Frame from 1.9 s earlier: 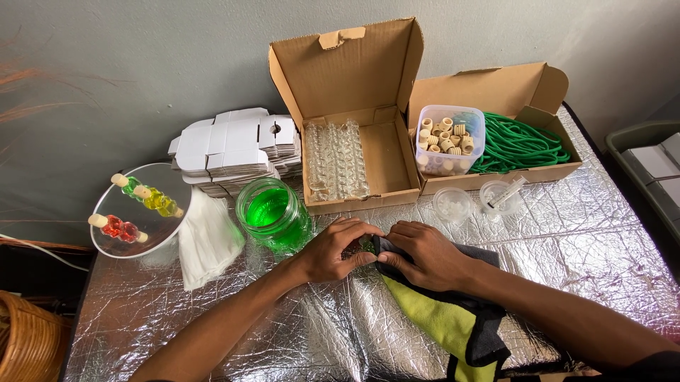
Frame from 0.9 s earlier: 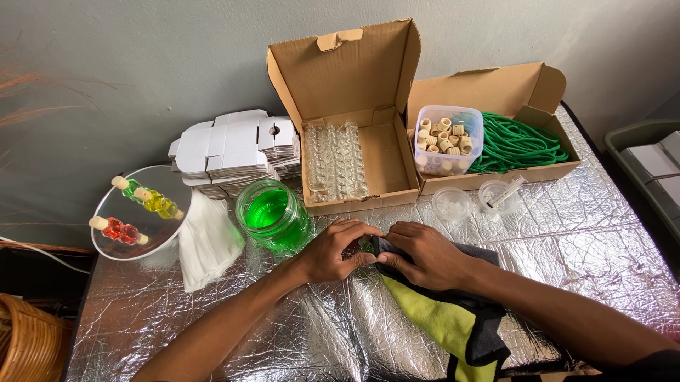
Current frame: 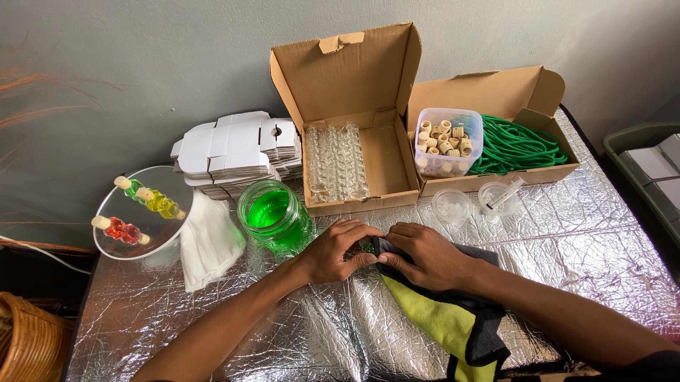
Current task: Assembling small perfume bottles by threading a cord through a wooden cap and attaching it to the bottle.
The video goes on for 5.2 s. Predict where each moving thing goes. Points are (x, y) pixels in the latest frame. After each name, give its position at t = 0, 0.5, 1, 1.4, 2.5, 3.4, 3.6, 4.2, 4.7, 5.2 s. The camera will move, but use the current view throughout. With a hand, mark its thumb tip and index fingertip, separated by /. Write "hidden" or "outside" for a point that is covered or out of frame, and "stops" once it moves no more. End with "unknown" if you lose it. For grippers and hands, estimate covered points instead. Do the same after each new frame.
right hand: (380, 257)/(392, 256) (380, 257)/(391, 255) (380, 257)/(391, 255) (380, 257)/(393, 256) (381, 256)/(395, 259) (378, 266)/(382, 262) (377, 260)/(382, 256) (378, 264)/(375, 257) (380, 264)/(379, 259) (380, 259)/(380, 253)

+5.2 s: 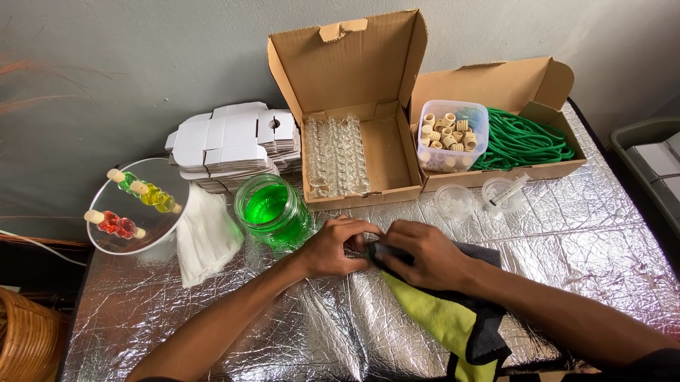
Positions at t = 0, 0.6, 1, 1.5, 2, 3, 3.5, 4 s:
small glass bottle of green perfume: (361, 246) (374, 239) (371, 240) (371, 239) (372, 237) (370, 231) (375, 236) (368, 233)
left hand: (375, 265)/(382, 233) (371, 239)/(380, 223) (365, 235)/(381, 225) (362, 233)/(380, 226) (363, 233)/(382, 228) (366, 238)/(380, 222) (370, 244)/(382, 224) (367, 243)/(365, 240)
right hand: (381, 257)/(381, 250) (392, 253)/(392, 248) (385, 249)/(380, 238) (376, 265)/(375, 263) (377, 259)/(378, 254) (380, 250)/(384, 240) (392, 236)/(388, 232) (383, 247)/(380, 236)

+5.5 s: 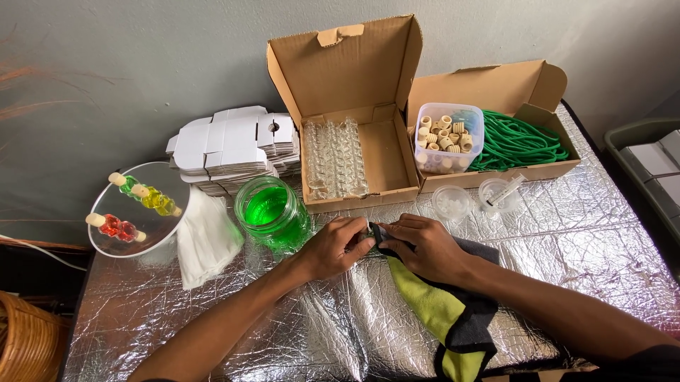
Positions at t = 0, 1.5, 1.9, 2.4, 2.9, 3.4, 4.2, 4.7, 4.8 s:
black and lime-green cloth: (447, 305) (449, 306) (450, 306) (450, 312) (442, 307) (530, 301) (550, 262) stops
left hand: (371, 243)/(359, 246) (370, 244)/(366, 249) (367, 239)/(367, 239) (362, 225)/(363, 225) (364, 228)/(365, 226) (367, 235)/(367, 228) (368, 240)/(372, 225) stops
right hand: (383, 241)/(381, 231) (395, 242)/(390, 238) (397, 239)/(394, 231) (381, 271)/(388, 256) (460, 343)/(395, 266) (558, 282)/(514, 254) (444, 144)/(445, 125) (445, 129)/(453, 124) (449, 121)/(456, 118)

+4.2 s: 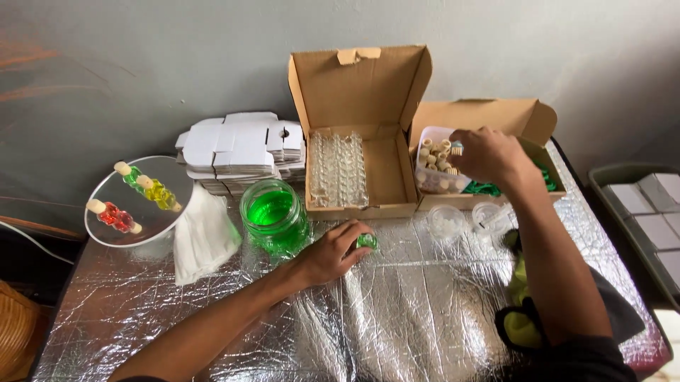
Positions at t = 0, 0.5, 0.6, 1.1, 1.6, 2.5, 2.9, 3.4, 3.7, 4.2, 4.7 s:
small glass bottle of green perfume: (367, 242) (367, 242) (367, 241) (364, 238) (361, 231) stops
wooden bottle cap: hidden hidden (451, 136) (391, 230) (387, 244) stops
green cord: hidden hidden hidden hidden hidden hidden hidden (564, 96) (532, 189) (456, 286) (456, 286)
left hand: (366, 250)/(371, 236) (366, 250)/(370, 236) (369, 251)/(370, 233) (364, 244)/(367, 229) (360, 237)/(364, 225) (375, 271)/(394, 253) (377, 272)/(395, 252) (376, 269)/(395, 240) (375, 270)/(394, 233) (371, 271)/(393, 235) (375, 266)/(389, 262)
right hand: (444, 166)/(447, 149) (446, 152)/(453, 149) (450, 145)/(456, 143) (395, 238)/(383, 229) (400, 264)/(386, 244) (500, 157)/(499, 159) (494, 163)/(492, 165) (651, 53)/(632, 64) (553, 146)/(551, 141) (436, 229)/(421, 213) (428, 163)/(451, 181)

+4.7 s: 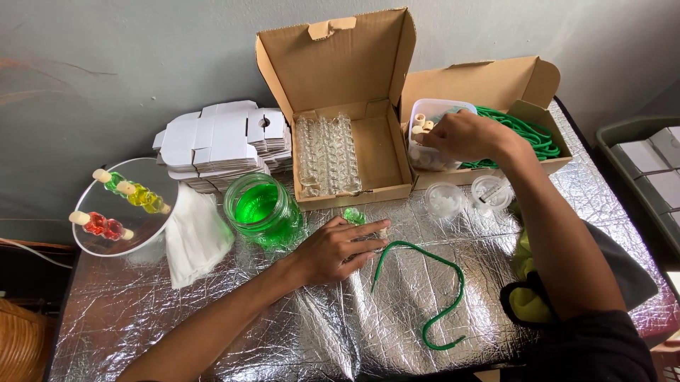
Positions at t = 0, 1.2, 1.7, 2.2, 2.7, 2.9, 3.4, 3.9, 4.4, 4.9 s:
right hand: (423, 140)/(449, 156) (432, 118)/(441, 141) (432, 113)/(437, 135) (436, 139)/(440, 132) (440, 146)/(439, 146) (441, 120)/(437, 108) (405, 181)/(441, 178) (398, 158)/(430, 169) (396, 157)/(428, 168) (423, 119)/(456, 142)

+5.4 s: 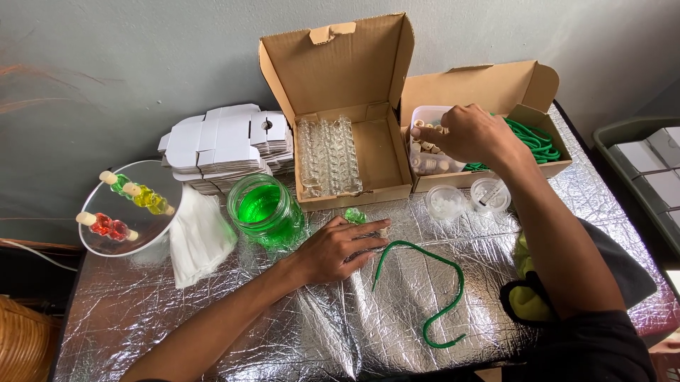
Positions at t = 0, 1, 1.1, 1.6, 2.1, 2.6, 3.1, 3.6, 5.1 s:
right hand: (413, 135)/(444, 136) (396, 159)/(429, 172) (396, 161)/(427, 171) (398, 164)/(432, 172) (398, 163)/(428, 170) (400, 161)/(420, 162) (401, 164)/(423, 158) (396, 167)/(421, 166) (394, 159)/(426, 166)

